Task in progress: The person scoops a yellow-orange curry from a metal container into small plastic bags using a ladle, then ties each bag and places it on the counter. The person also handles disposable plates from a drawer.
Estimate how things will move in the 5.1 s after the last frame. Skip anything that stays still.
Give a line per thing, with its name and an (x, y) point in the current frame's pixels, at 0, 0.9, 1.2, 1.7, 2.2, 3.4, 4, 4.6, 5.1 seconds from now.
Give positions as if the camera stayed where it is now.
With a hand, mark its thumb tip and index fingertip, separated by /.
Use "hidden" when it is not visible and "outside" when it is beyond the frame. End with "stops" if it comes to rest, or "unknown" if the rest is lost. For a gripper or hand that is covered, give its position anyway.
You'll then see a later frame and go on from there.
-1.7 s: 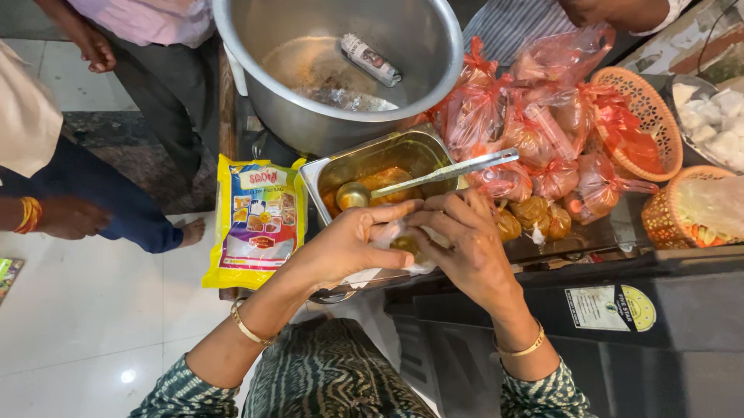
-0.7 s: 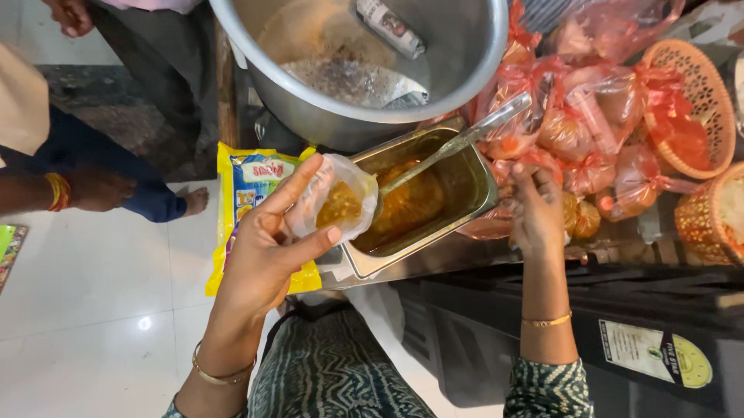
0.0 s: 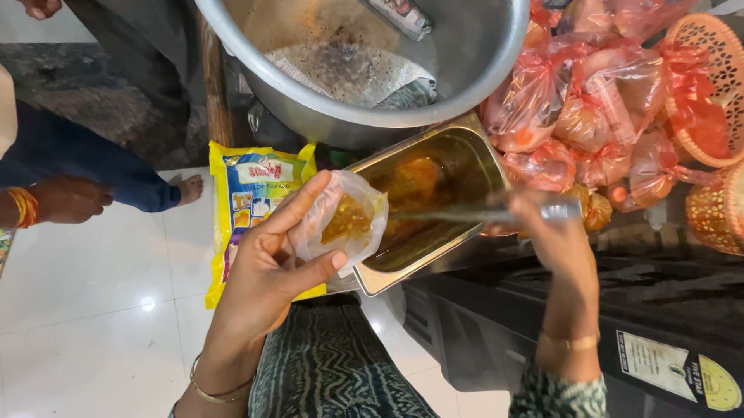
long steel ladle: (465, 215) (461, 238) (471, 259) (444, 279) (459, 268) (579, 297) (580, 268) (497, 213) (497, 213)
small clear plastic curry bag: (343, 219) (343, 212) (346, 210) (349, 209) (348, 209) (428, 198) (409, 195) (327, 275) (294, 320)
left hand: (346, 264)/(328, 177) (349, 250)/(331, 171) (353, 245)/(333, 168) (356, 244)/(336, 167) (355, 244)/(333, 164) (429, 230)/(421, 159) (412, 220)/(404, 158) (326, 310)/(307, 232) (261, 325)/(269, 300)
right hand: (514, 204)/(500, 201) (522, 225)/(510, 224) (519, 285)/(513, 275) (467, 345)/(462, 321) (501, 275)/(491, 270) outside (712, 342)/(694, 333) (413, 357)/(386, 327) (320, 315)/(315, 308)

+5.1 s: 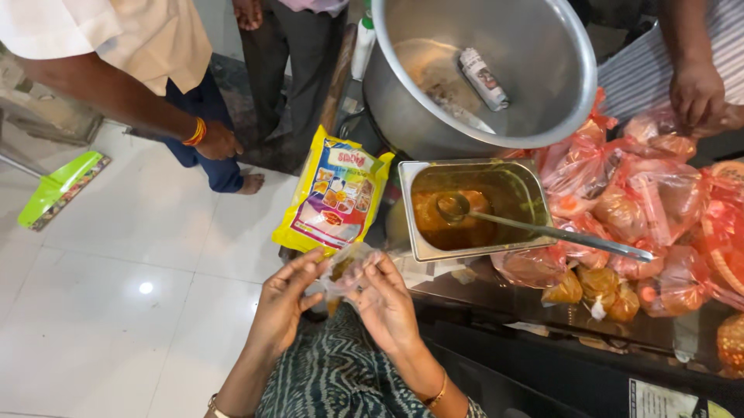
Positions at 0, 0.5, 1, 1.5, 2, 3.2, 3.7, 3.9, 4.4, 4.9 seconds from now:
small clear plastic curry bag: (343, 273) (350, 284) (343, 274) (334, 287) (336, 277) (329, 274) (364, 299) (385, 291) (484, 367) (633, 326)
left hand: (313, 271)/(322, 257) (331, 283)/(315, 244) (339, 292)/(343, 259) (332, 274)/(307, 205) (341, 279)/(333, 197) (320, 270)/(302, 228) (347, 281)/(323, 239) (362, 274)/(334, 232) (437, 354)/(462, 300) (446, 341)/(452, 292)
right hand: (371, 270)/(369, 263) (377, 277)/(378, 270) (345, 300)/(342, 271) (368, 251)/(371, 240) (370, 254)/(367, 248) (351, 258)/(342, 247) (364, 286)/(367, 269) (394, 298)/(400, 284) (497, 370)/(499, 351) (620, 338)/(632, 331)

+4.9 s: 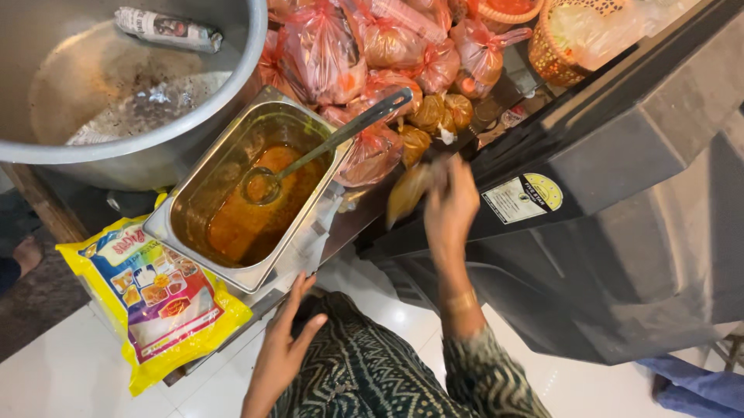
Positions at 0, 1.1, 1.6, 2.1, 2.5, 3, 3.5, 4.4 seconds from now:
small clear plastic curry bag: (410, 189) (429, 116) stops
small clear plastic curry bag: hidden hidden hidden hidden hidden (115, 305) (138, 317) (171, 308)
yellow printed packet of plastic bags: (157, 293) (138, 283) (157, 281) (158, 280) (149, 283) (166, 281) (170, 272) (170, 272)
left hand: (323, 319)/(297, 274) (154, 356)/(117, 342) (156, 364)/(126, 346) (156, 366)/(128, 348) (152, 365)/(123, 347) (206, 315)/(177, 297) (135, 335)/(134, 320) (155, 331)/(152, 330)
right hand: (439, 180)/(440, 168) (186, 322)/(171, 319) (178, 277)/(168, 265) (191, 262)/(180, 259) (168, 265)/(164, 264) (134, 257)/(132, 257) (160, 296)/(161, 284) (179, 282)/(174, 283)

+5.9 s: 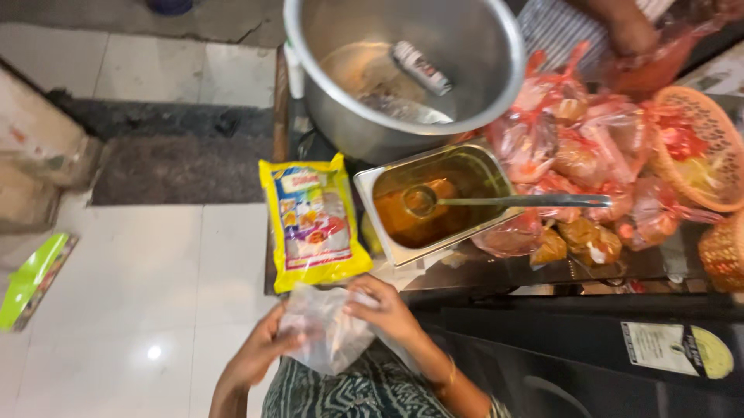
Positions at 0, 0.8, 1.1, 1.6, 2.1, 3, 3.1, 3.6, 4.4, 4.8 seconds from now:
long steel ladle: (505, 201) (505, 201) (505, 201) (505, 201) (505, 201) (505, 201) (505, 201) (505, 201) (479, 233) (482, 235)
small clear plastic curry bag: (328, 327) (445, 339) (440, 342) (428, 352) (445, 350) (436, 350) (414, 333) (358, 299) (357, 244) (355, 232)
left hand: (300, 338)/(306, 303) (444, 352)/(428, 354) (436, 366)/(437, 357) (403, 363)/(409, 341) (428, 354)/(434, 341) (439, 361)/(464, 347) (428, 369)/(454, 354) (320, 312)/(345, 280) (330, 260)/(342, 226) (330, 254)/(342, 214)
right hand: (348, 312)/(349, 294) (456, 342)/(468, 329) (457, 359)/(462, 342) (460, 342)/(457, 335) (464, 351)/(474, 341) (434, 365)/(432, 354) (419, 360)/(421, 350) (573, 225)/(593, 212) (486, 277)/(483, 254) (495, 239)/(492, 230)

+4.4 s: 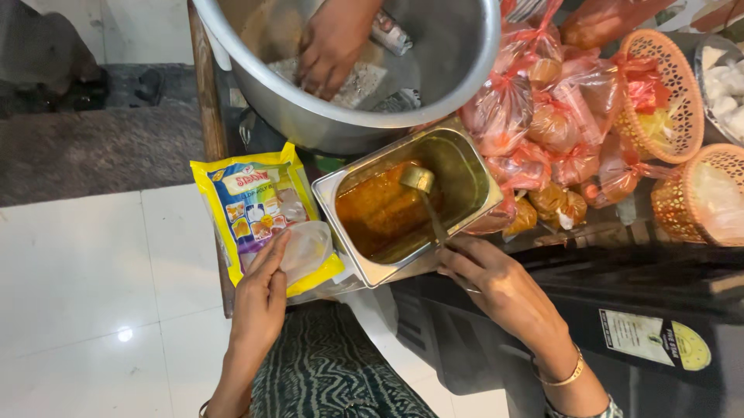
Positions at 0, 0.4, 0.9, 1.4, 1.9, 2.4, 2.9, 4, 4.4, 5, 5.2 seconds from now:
long steel ladle: (436, 223) (438, 218) (469, 219) (462, 229) (421, 251) (444, 247) (467, 236) (627, 253) (587, 288) (582, 235) (514, 241)
small clear plastic curry bag: (305, 250) (300, 240) (303, 233) (305, 232) (308, 240) (314, 244) (285, 220) (445, 169) (430, 171) (407, 167) (396, 154)
left hand: (276, 273)/(284, 233) (274, 269)/(280, 222) (277, 258)/(288, 221) (296, 257)/(286, 214) (287, 260)/(288, 221) (313, 269)/(297, 225) (279, 250)/(256, 200) (441, 198)/(436, 133) (429, 198)/(419, 131) (405, 189)/(390, 131) (388, 186)/(369, 120)
right hand: (446, 277)/(441, 253) (453, 231)/(449, 219) (545, 217)/(533, 219) (506, 284)/(498, 271) (470, 315)/(454, 295) (487, 254)/(477, 248) (554, 254)/(541, 251) outside (654, 386)/(658, 392) (581, 268)/(580, 246) (572, 244)/(570, 227)

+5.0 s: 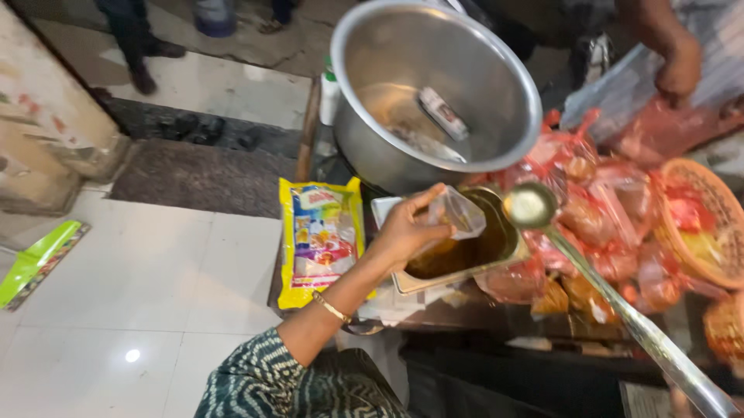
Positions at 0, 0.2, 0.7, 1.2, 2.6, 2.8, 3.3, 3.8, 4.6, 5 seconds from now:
long steel ladle: (604, 293) (541, 296) (429, 276) (482, 247) (646, 310) (615, 312) (632, 302) (577, 246) stops
small clear plastic curry bag: (456, 215) (451, 199) (427, 198) (416, 201) (469, 223) (474, 222) (467, 222) (518, 277) (485, 366) (483, 327)
left hand: (451, 231)/(447, 186) (440, 220)/(434, 170) (420, 218)/(410, 170) (412, 222)/(403, 172) (464, 241)/(465, 193) (465, 242)/(465, 192) (461, 237)/(459, 191) (501, 299)/(508, 240) (467, 354)/(468, 324) (504, 368)/(514, 352)
right hand: (605, 335)/(605, 314) (600, 316)/(599, 300) (468, 311)/(457, 295) (520, 239)/(513, 236) outside outside (733, 410)/(730, 407) (566, 352)/(544, 345) (517, 372)/(516, 365) (483, 368)/(491, 350)

